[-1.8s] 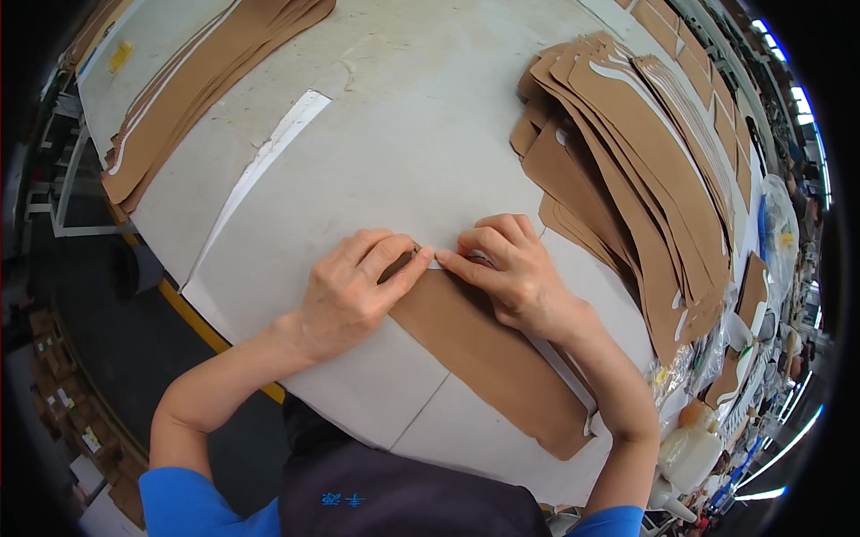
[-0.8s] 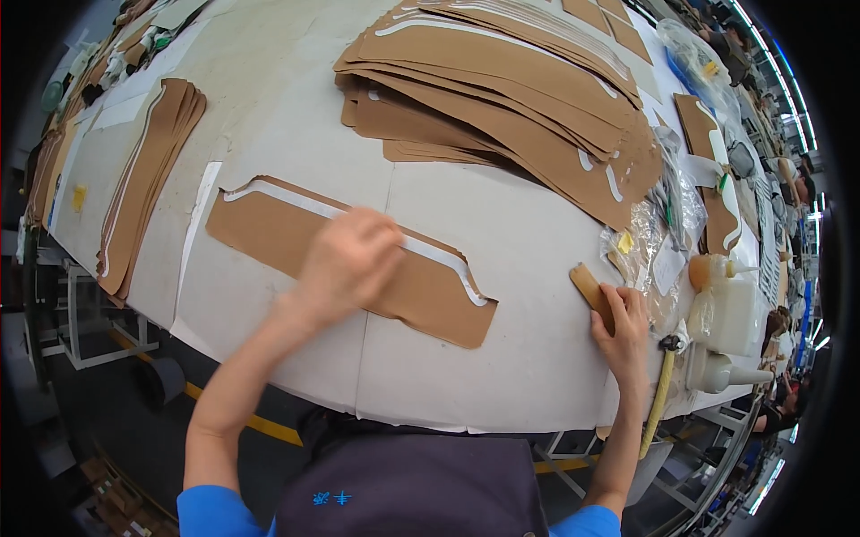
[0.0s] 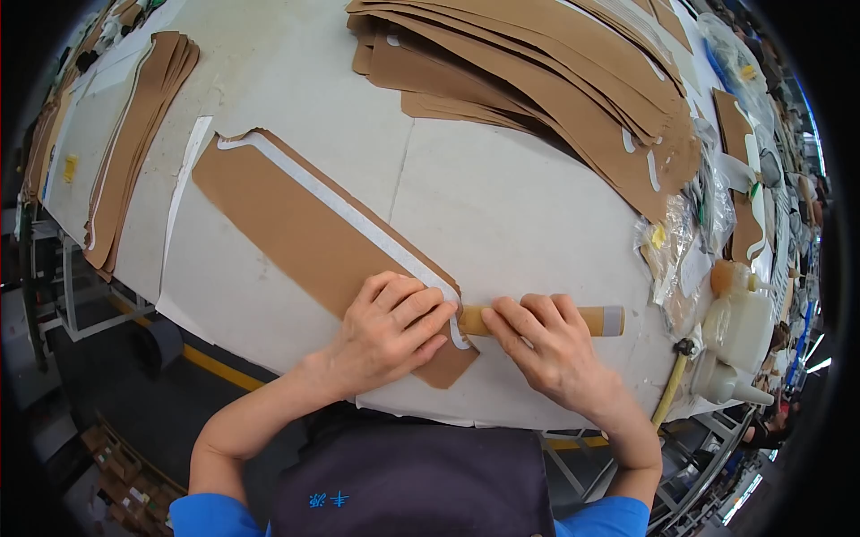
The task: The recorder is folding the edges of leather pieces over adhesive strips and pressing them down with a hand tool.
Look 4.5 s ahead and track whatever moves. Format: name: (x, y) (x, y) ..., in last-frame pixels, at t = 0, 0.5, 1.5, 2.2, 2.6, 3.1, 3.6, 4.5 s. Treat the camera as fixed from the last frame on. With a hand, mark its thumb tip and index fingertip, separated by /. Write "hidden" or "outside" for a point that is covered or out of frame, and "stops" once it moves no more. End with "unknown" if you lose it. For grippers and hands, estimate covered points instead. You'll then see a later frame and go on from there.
tan hand tool with gray end: (543, 321) (542, 320) (540, 293) (522, 254) (508, 239) (487, 215) (456, 188) (398, 139)
left hand: (434, 339)/(452, 307) (434, 347)/(449, 313) (432, 353)/(444, 321) (427, 343)/(432, 309) (415, 325)/(414, 292) (398, 306)/(393, 270) (379, 283)/(365, 249) (333, 238)/(313, 200)
right hand: (517, 347)/(496, 312) (512, 345)/(493, 315) (508, 331)/(495, 312) (497, 306)/(483, 291) (483, 292)/(464, 277) (462, 272)/(442, 257) (440, 249)/(416, 232) (394, 196)/(360, 181)

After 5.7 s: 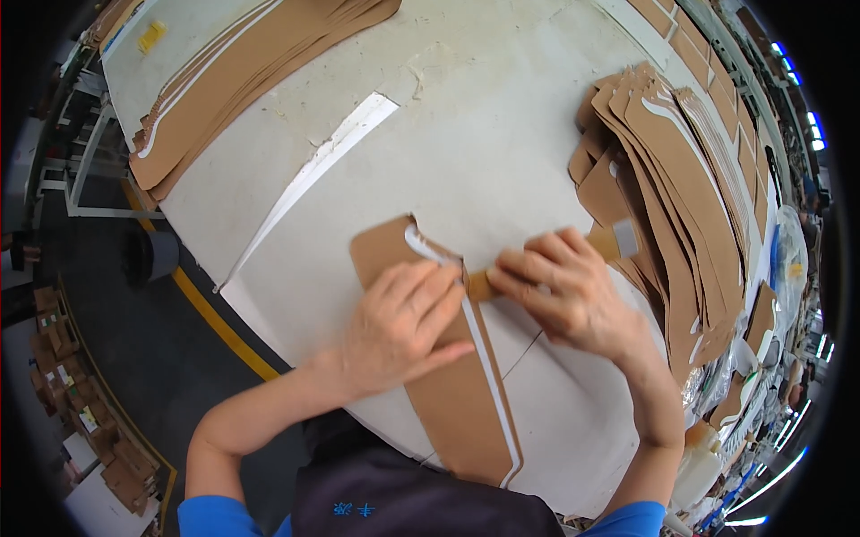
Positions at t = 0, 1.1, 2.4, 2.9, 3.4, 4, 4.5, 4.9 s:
brown leather piece with white strip: (441, 362) (440, 378) (446, 388) (452, 397) (453, 402) (425, 416) (275, 35) (239, 54)
tan hand tool with gray end: (554, 262) (535, 250) (617, 394) (603, 450) (599, 444) (605, 436) (603, 442) (629, 436)
left hand: (459, 343)/(457, 286) (451, 371)/(454, 328) (435, 344)/(434, 309) (431, 328)/(451, 313) (457, 348)/(476, 319) (416, 368)/(414, 339) (176, 76)/(180, 80) (332, 61)/(336, 41)
right hand: (526, 302)/(502, 273) (507, 299)/(495, 284) (606, 397)/(618, 376) (593, 448)/(616, 430) (590, 446)/(616, 428) (597, 438)/(621, 421) (596, 442)/(621, 426) (616, 430)/(642, 418)

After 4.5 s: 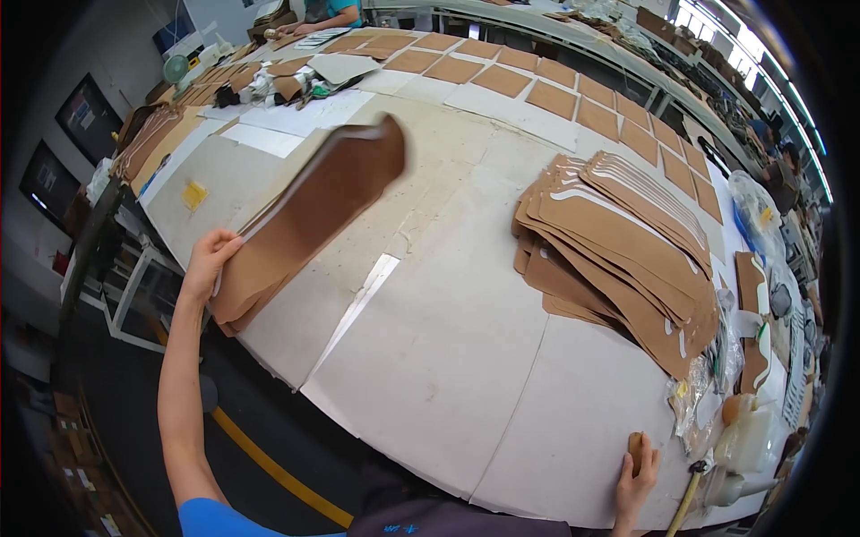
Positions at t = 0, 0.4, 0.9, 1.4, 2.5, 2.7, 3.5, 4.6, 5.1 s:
brown leather piece with white strip: (306, 215) (278, 235) stops
tan hand tool with gray end: (636, 454) (656, 438) stops
brown leather piece with white strip: (621, 231) (621, 231) (604, 234) (600, 235) (521, 390) (518, 398) (495, 405) stops
left hand: (241, 241)/(243, 243) (350, 234)/(349, 219) (653, 284)/(657, 275) (657, 268)/(662, 263) (543, 440)/(552, 434) (548, 450)/(557, 419) (579, 422)/(584, 413) (567, 418)/(580, 424) (559, 425)/(581, 412)
right hand: (631, 459)/(646, 435) (644, 441)/(661, 418) (632, 445)/(648, 426) (658, 333)/(665, 317) (602, 409)/(582, 411) (586, 431)/(580, 422) (593, 434)/(593, 425) (588, 445)/(588, 433) (587, 438)/(587, 413)

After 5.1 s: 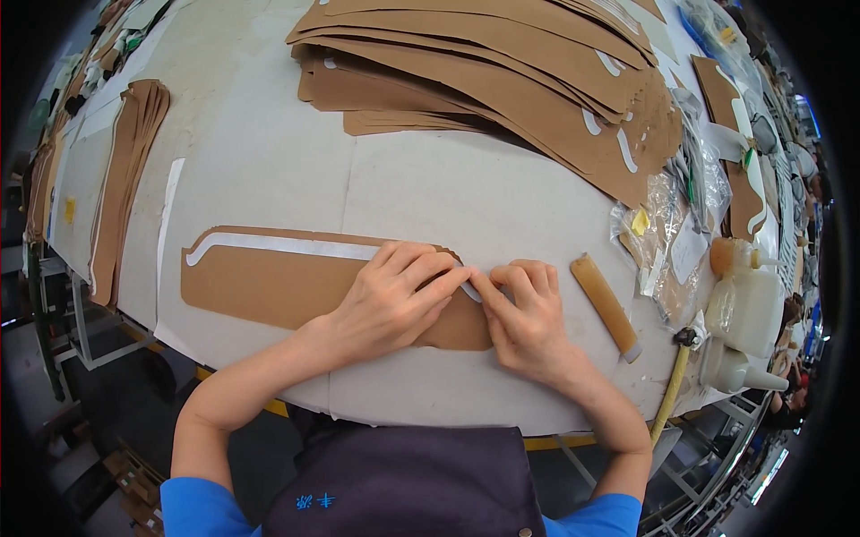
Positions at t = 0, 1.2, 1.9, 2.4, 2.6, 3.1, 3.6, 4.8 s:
tan hand tool with gray end: (606, 306) (606, 306) (606, 306) (606, 306) hidden hidden hidden (585, 307)
brown leather piece with white strip: (336, 286) (321, 297) (297, 303) (287, 296) (286, 296) (288, 300) (310, 298) (264, 257)
left hand: (439, 295)/(461, 274) (263, 268)/(249, 241) (246, 272)/(236, 258) (245, 260)/(244, 253) (242, 262)/(243, 256) (245, 269)/(240, 254) (259, 274)/(252, 252) (317, 246)/(319, 231)
right hand: (493, 309)/(475, 273) (298, 243)/(275, 232) (273, 246)/(260, 250) (290, 242)/(264, 247) (297, 246)/(262, 250) (290, 261)/(250, 258) (308, 232)/(269, 242) (582, 309)/(594, 279)

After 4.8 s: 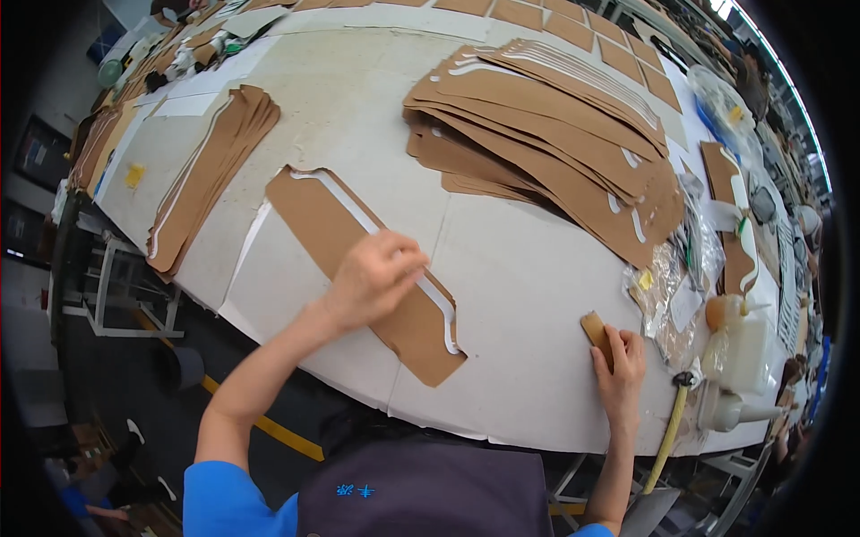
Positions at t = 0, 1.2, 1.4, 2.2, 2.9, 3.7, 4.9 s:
tan hand tool with gray end: (602, 346) (509, 346) (512, 349) (511, 323) (507, 298) (488, 271) (433, 211)
left hand: (409, 269)/(416, 257) (439, 363)/(451, 342) (439, 371)/(451, 349) (438, 373)/(448, 348) (438, 372)/(446, 346) (425, 348)/(426, 318) (390, 289)/(386, 259)
right hand: (599, 353)/(610, 327) (492, 376)/(481, 346) (494, 384)/(480, 352) (496, 367)/(480, 340) (489, 351)/(484, 339) (474, 327)/(472, 319) (442, 271)/(426, 254)

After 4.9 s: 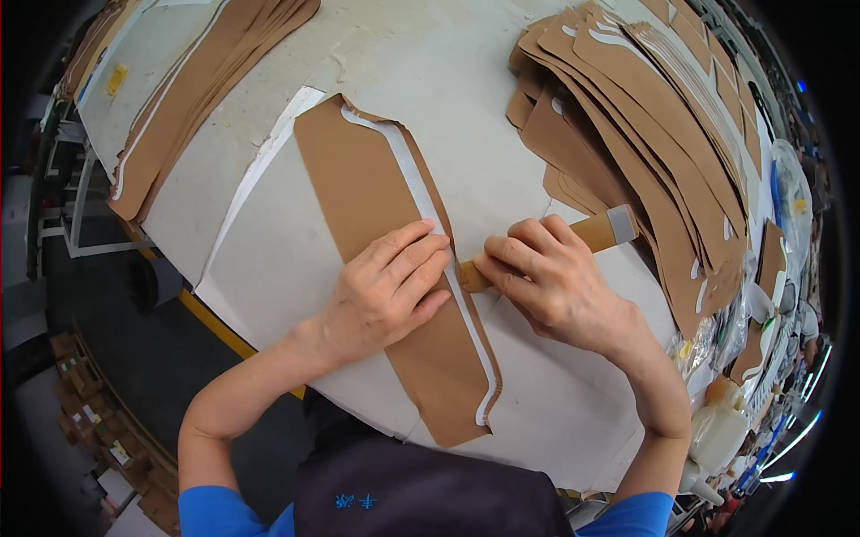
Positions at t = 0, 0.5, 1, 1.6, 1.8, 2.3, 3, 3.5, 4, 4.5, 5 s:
tan hand tool with gray end: (551, 248) (538, 220) (525, 188) (505, 149) (501, 138) (500, 198) (487, 161) (478, 145) (461, 132) (495, 226) (507, 457)
brown leather piece with white strip: (400, 266) (399, 260) (399, 255) (394, 250) (393, 252) (390, 305) (386, 297) (386, 296) (382, 293) (390, 312) (406, 326)
left hand: (435, 294)/(443, 260) (424, 271)/(432, 232) (420, 248)/(418, 201) (410, 222)/(405, 166) (409, 220)/(402, 166) (411, 285)/(399, 222) (406, 280)/(396, 220) (405, 282)/(395, 223) (403, 282)/(395, 223) (383, 239)/(378, 178) (377, 222)/(386, 178)
right hand: (512, 296)/(497, 269) (504, 266)/(483, 238) (494, 233)/(469, 208) (477, 191)/(450, 167) (472, 182)/(446, 158) (473, 241)/(445, 213) (459, 211)/(431, 187) (455, 200)/(427, 185) (439, 186)/(412, 177) (477, 262)/(463, 216) (486, 444)/(495, 438)

